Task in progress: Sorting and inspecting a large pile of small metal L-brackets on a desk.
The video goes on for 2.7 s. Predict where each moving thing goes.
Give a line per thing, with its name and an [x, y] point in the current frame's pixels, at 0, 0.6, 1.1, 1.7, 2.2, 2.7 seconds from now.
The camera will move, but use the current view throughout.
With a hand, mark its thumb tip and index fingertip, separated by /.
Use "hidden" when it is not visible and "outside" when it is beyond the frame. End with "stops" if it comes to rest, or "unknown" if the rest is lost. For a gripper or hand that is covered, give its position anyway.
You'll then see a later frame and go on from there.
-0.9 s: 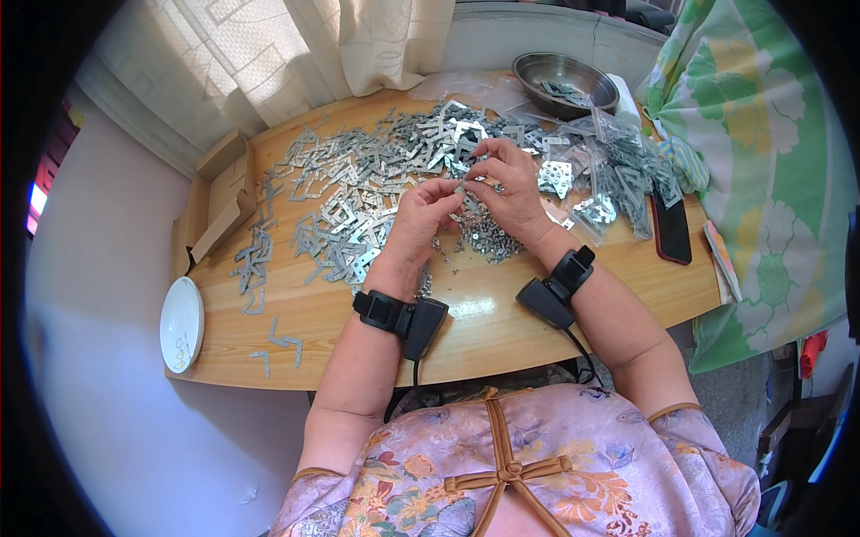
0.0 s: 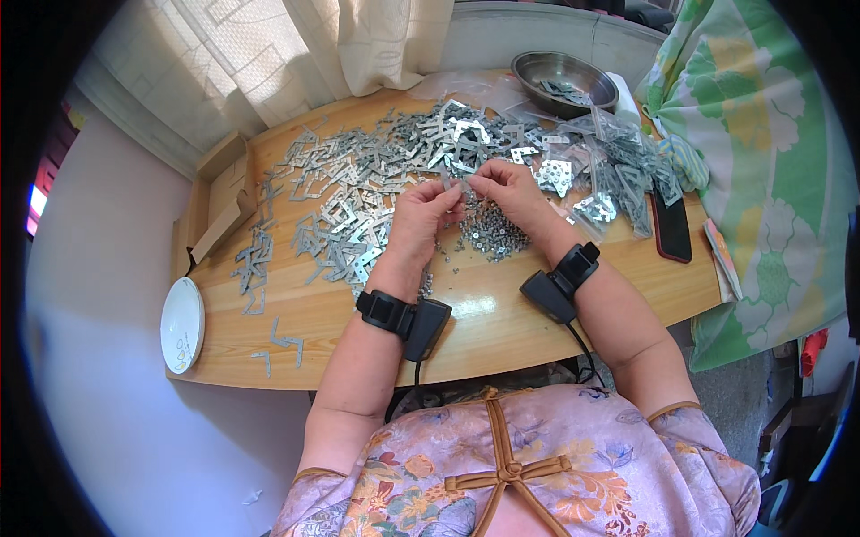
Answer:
right hand: [472, 179]/[474, 187] [475, 206]/[481, 201] [476, 180]/[476, 175] [472, 184]/[472, 179] stops

